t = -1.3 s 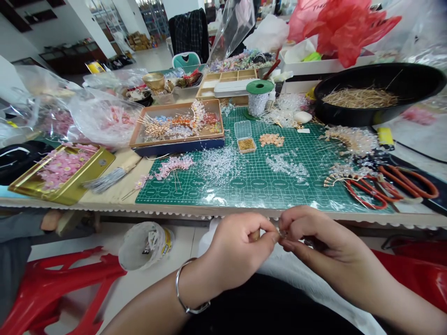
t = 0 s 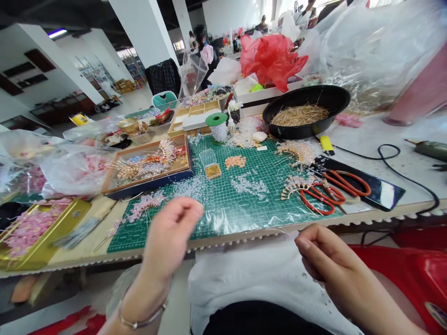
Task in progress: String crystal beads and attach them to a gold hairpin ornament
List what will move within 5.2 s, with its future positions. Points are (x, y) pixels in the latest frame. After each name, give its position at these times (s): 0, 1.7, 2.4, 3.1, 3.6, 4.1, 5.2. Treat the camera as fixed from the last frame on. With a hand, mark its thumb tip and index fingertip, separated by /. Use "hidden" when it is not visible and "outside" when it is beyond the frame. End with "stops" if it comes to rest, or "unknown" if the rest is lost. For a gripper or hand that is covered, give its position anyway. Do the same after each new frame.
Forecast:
red-handled wire cutters: (344, 182) (354, 125) (343, 122) (340, 120) (337, 124) hidden (352, 169)
thin wire strung with crystal beads: (305, 265) hidden hidden hidden hidden (326, 47) (294, 247)
left hand: (201, 210)/(207, 216) (305, 101)/(298, 113) (299, 102)/(293, 110) (298, 102)/(294, 110) (301, 100)/(296, 109) (332, 62)/(340, 70) (276, 251)/(279, 253)
right hand: (298, 237)/(301, 254) (330, 112)/(334, 118) (320, 105)/(326, 119) (318, 104)/(334, 115) (317, 113)/(327, 117) unknown

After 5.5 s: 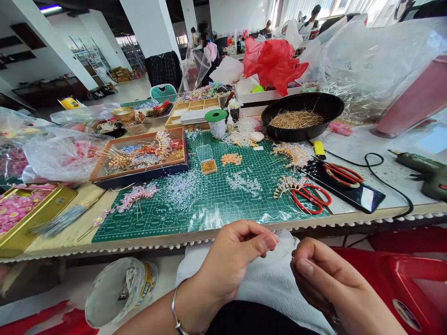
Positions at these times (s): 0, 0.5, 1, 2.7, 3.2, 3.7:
gold beaded hairpin ornament: (288, 185) (288, 185) (288, 185) (291, 182) (288, 169) (278, 247)
thin wire strung with crystal beads: (287, 241) (295, 241) (307, 235) (404, 245) (347, 213) (316, 224)
left hand: (281, 237)/(277, 243) (290, 236)/(284, 244) (303, 224)/(297, 231) (287, 195)/(284, 198) (280, 161)/(275, 162) (268, 226)/(265, 226)
right hand: (298, 255)/(302, 278) (313, 241)/(313, 260) (322, 240)/(323, 267) (397, 199)/(395, 219) (349, 182)/(346, 196) (295, 185)/(284, 200)

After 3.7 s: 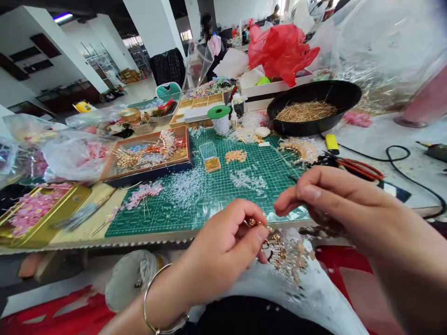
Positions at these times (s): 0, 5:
gold beaded hairpin ornament: (281, 248) (229, 321)
left hand: (268, 228)/(265, 228) (216, 317)/(213, 309)
right hand: (298, 185)/(287, 200) (228, 289)/(246, 313)

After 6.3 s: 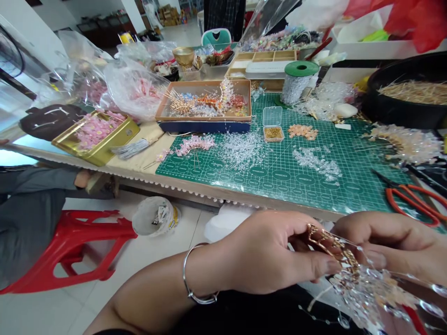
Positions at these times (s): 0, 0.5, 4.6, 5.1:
gold beaded hairpin ornament: (349, 267) (355, 277) (351, 257) (348, 256)
thin wire strung with crystal beads: (409, 290) (403, 320) hidden (399, 284)
left hand: (366, 292)/(343, 267) (383, 320)/(348, 266) (379, 279)/(339, 252) (359, 254)/(318, 239)
right hand: (349, 251)/(353, 256) (356, 262)/(355, 267) unknown

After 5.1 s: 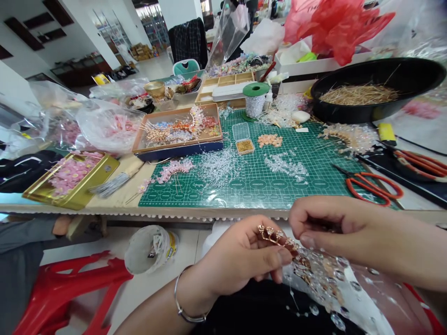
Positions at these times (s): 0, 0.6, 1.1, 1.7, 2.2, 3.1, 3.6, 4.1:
gold beaded hairpin ornament: (302, 259) (295, 239) (269, 201) (259, 194) (251, 189) (255, 182) (258, 181) (246, 184)
thin wire strung with crystal beads: (340, 276) (334, 250) (297, 228) (263, 207) (253, 203) (253, 197) (257, 194) (251, 202)
left hand: (302, 257)/(280, 247) (290, 234)/(290, 239) (262, 198)/(265, 202) (256, 197)/(261, 191) (242, 190)/(247, 187) (246, 196)/(254, 177) (246, 196)/(253, 177) (244, 192)/(240, 186)
right hand: (292, 236)/(307, 249) (293, 186)/(289, 205) unknown

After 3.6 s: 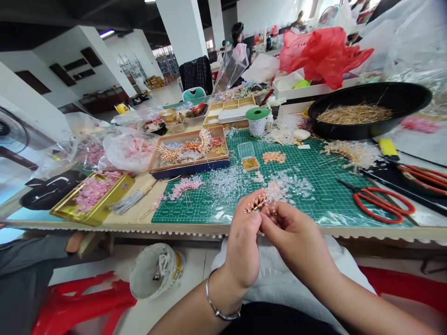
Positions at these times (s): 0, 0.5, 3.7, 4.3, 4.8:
gold beaded hairpin ornament: (265, 198) (255, 201) (256, 242) (243, 203) (245, 203)
thin wire strung with crystal beads: (265, 210) (260, 218) hidden hidden (246, 230)
left hand: (256, 212)/(261, 194) (254, 208)/(249, 203) (258, 251)/(261, 234) (238, 205)/(240, 202) (242, 208)/(248, 204)
right hand: (259, 216)/(264, 228) (257, 224)/(260, 239) unknown

